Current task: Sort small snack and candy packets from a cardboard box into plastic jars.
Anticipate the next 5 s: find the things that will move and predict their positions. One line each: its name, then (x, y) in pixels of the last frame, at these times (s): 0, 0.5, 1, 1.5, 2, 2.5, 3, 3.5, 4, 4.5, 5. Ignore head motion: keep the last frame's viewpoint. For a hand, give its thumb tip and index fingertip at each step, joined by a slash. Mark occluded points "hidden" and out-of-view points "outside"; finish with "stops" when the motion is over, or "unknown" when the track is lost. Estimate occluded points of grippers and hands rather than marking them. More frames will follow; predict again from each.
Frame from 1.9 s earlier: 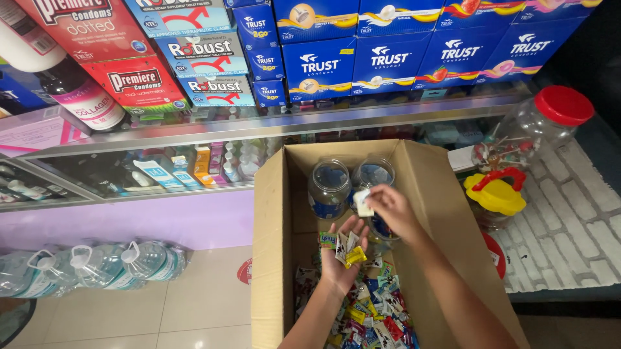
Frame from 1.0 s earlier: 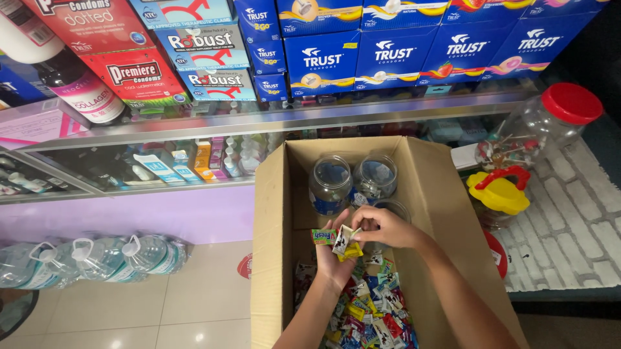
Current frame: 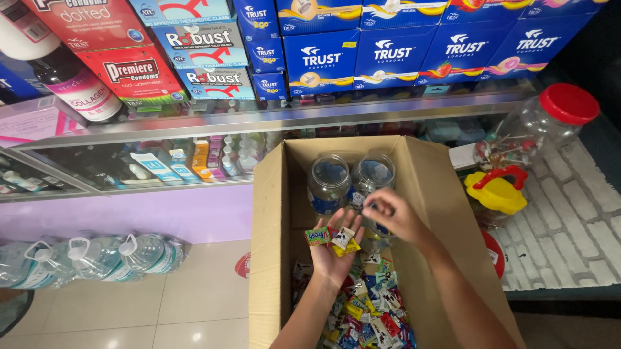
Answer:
green Fresh candy packet: (317, 236) (315, 233) (321, 227) (337, 226) (346, 223) (352, 217) (366, 213) hidden hidden hidden hidden
yellow candy packet: (346, 247) (341, 246) (378, 212) hidden hidden hidden hidden hidden hidden hidden hidden
white cow-print candy packet: (343, 237) (330, 240) (334, 236) (342, 236) (350, 235) hidden hidden hidden hidden hidden hidden
red wrapped candy: hidden hidden hidden hidden hidden (339, 243) (344, 241) (355, 237) hidden hidden hidden
left hand: (321, 220)/(342, 211) (316, 220)/(327, 232) (318, 215)/(330, 230) (320, 217)/(342, 217) (337, 219)/(349, 223) (336, 223)/(347, 222) (343, 227)/(358, 223) (345, 237)/(352, 223) (338, 227)/(337, 214) (299, 222)/(301, 212) (308, 220)/(308, 212)
right hand: (366, 215)/(366, 206) (346, 255)/(340, 240) (371, 215)/(375, 202) (342, 243)/(340, 227) (355, 237)/(353, 231) (388, 191)/(386, 178) (377, 202)/(373, 200) (380, 203)/(380, 196) (379, 211)/(377, 204) (339, 269)/(336, 245) (318, 263)/(320, 249)

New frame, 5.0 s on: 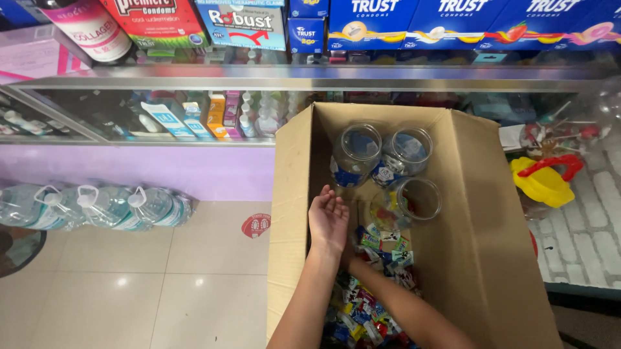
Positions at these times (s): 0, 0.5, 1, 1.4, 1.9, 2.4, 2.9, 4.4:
white cow-print candy packet: hidden hidden (360, 210) (356, 220) (355, 216) (348, 220) (338, 221) (316, 216)
white cow-print candy packet: hidden hidden hidden hidden (378, 204) (374, 210) (364, 211) (338, 199)
white cow-print candy packet: hidden hidden hidden (370, 240) (370, 239) (371, 238) (362, 235) (343, 224)
red wrapped candy: hidden hidden hidden (392, 211) (399, 205) (405, 199) (408, 204) hidden
pale teal candy packet: hidden hidden hidden hidden hidden (395, 223) (388, 220) (361, 206)
green candy packet: hidden hidden hidden hidden hidden hidden (372, 200) (344, 188)
left hand: (327, 197)/(328, 187) (327, 194)/(329, 185) (328, 191)/(332, 177) (361, 212)/(380, 210) (357, 204)/(370, 193) (353, 210)/(369, 196) (344, 211)/(359, 196) (316, 204)/(329, 186)
right hand: (327, 237)/(330, 222) (327, 241)/(324, 234) (379, 193)/(374, 196) (381, 205)/(377, 209) (399, 206)/(383, 194) (421, 192)/(403, 179) (424, 194)/(405, 184) (396, 155)/(383, 149)

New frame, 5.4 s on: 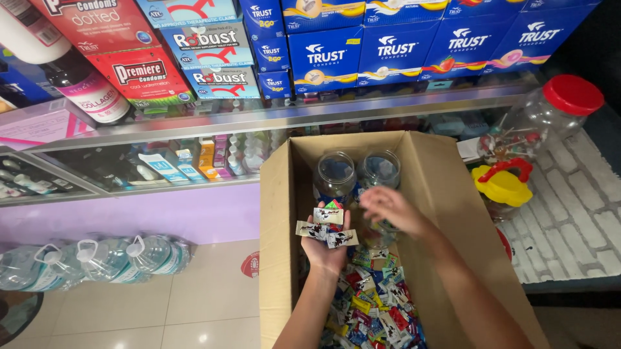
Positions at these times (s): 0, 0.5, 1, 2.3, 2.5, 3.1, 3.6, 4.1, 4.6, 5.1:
white cow-print candy packet: (310, 230) (312, 228) (320, 227) (331, 226) (331, 225) (324, 225) (327, 223) (344, 221) (384, 162) hidden
white cow-print candy packet: (342, 238) (365, 189) hidden hidden hidden hidden hidden hidden hidden hidden
green candy packet: (334, 205) (333, 204) (341, 205) (346, 213) (355, 202) hidden hidden hidden hidden hidden
red wrapped candy: hidden hidden hidden hidden (356, 220) (351, 216) (368, 204) hidden hidden hidden
blue wrapped candy: hidden (332, 236) (339, 237) (345, 241) (346, 239) (341, 236) (342, 237) (348, 244) (351, 238) (344, 229)
blue and white wrapped candy: hidden hidden hidden hidden hidden hidden hidden hidden (344, 231) (338, 218)
left hand: (310, 219)/(320, 205) (309, 218)/(318, 203) (320, 216)/(332, 201) (329, 213)/(340, 198) (334, 211)/(345, 198) (325, 214)/(339, 201) (326, 212)/(338, 205) (343, 213)/(353, 216) (347, 224)/(350, 208) (340, 220)/(337, 198)
right hand: (368, 203)/(363, 200) (384, 189)/(380, 186) (347, 214)/(349, 205) (355, 211)/(354, 206) (366, 198)/(362, 195) (358, 213)/(356, 205) (375, 196)/(372, 195) (349, 220)/(345, 210) (383, 171)/(389, 155) (346, 243)/(345, 221)

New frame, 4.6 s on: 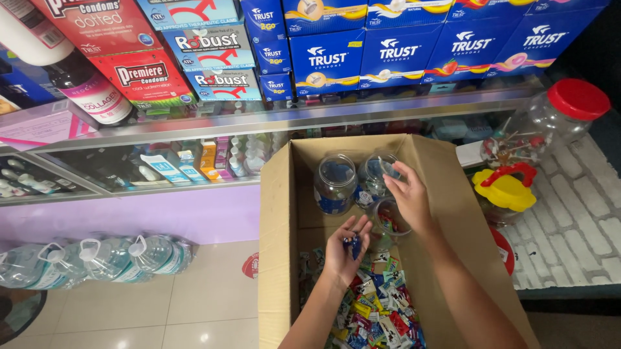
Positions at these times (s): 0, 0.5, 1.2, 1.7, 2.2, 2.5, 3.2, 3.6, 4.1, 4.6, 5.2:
blue wrapped candy: (355, 248) (349, 239) (375, 220) (386, 202) hidden hidden hidden hidden hidden hidden hidden
blue and white wrapped candy: (348, 240) (342, 227) (339, 232) (324, 180) hidden hidden hidden hidden hidden hidden hidden
handful of assorted candy packets: hidden hidden hidden hidden hidden hidden hidden (331, 287) (356, 241) (340, 248) (337, 256)
left hand: (351, 233)/(354, 217) (344, 229)/(342, 207) (328, 216)/(336, 207) (306, 164)/(317, 159) (293, 189)/(303, 178) (301, 207)/(310, 199) (306, 209)/(314, 203) (307, 209)/(313, 203) (336, 240)/(360, 239) (324, 241)/(341, 227) (328, 244)/(340, 230)
right hand: (389, 180)/(396, 164) (350, 253)/(349, 230) (376, 226)/(366, 211) (391, 202)/(384, 194) (392, 199)/(386, 197) (333, 249)/(334, 241) (307, 324)/(302, 291) (323, 289)/(323, 282) (352, 233)/(355, 229) (338, 255)/(340, 240) (333, 260)/(336, 250)

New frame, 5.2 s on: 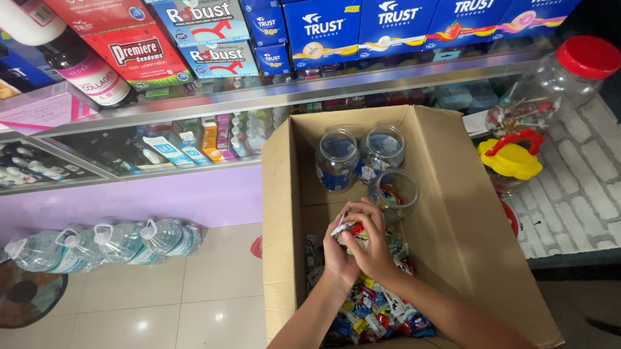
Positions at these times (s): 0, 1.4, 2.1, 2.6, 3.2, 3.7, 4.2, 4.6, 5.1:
handful of assorted candy packets: (347, 229) (348, 239) (345, 240) (344, 238) (346, 241) (347, 237) (345, 239) (341, 240) (335, 237)
green Fresh candy packet: hidden (357, 229) (355, 229) (353, 228) (359, 215) hidden hidden hidden hidden
white Maxx candy packet: hidden hidden hidden hidden hidden (355, 215) (388, 190) hidden hidden
white cow-print candy packet: hidden (350, 251) (347, 250) (346, 249) (344, 251) (345, 251) (343, 250) (342, 248) (337, 247)
left hand: (339, 218)/(350, 203) (332, 221)/(347, 207) (326, 221)/(343, 205) (326, 221)/(342, 206) (327, 222)/(344, 206) (327, 221)/(344, 205) (328, 221)/(343, 206) (324, 222)/(341, 206) (316, 224)/(330, 207)
right hand: (344, 233)/(346, 222) (396, 174)/(391, 175) (362, 204)/(358, 201) (371, 196)/(371, 192) (371, 206)/(370, 203) (378, 198)/(379, 189) (392, 186)/(394, 180) (354, 238)/(358, 229) (350, 248)/(346, 233)

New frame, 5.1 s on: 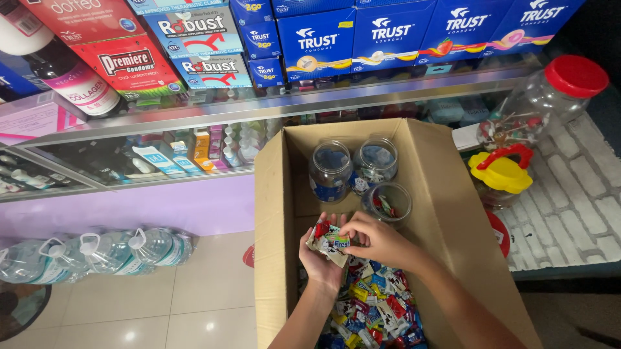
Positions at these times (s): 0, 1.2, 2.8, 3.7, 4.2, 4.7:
green Fresh candy packet: (339, 240) (358, 217) hidden hidden hidden hidden
white cow-print candy packet: (333, 253) (336, 252) (380, 159) hidden hidden hidden
left hand: (311, 230)/(325, 213) (316, 227)/(331, 212) (322, 224)/(332, 219) (319, 235)/(329, 232) (322, 237)/(333, 234) (323, 233)/(335, 229)
right hand: (345, 253)/(342, 239) (367, 211)/(363, 208) (388, 161)/(388, 163) unknown

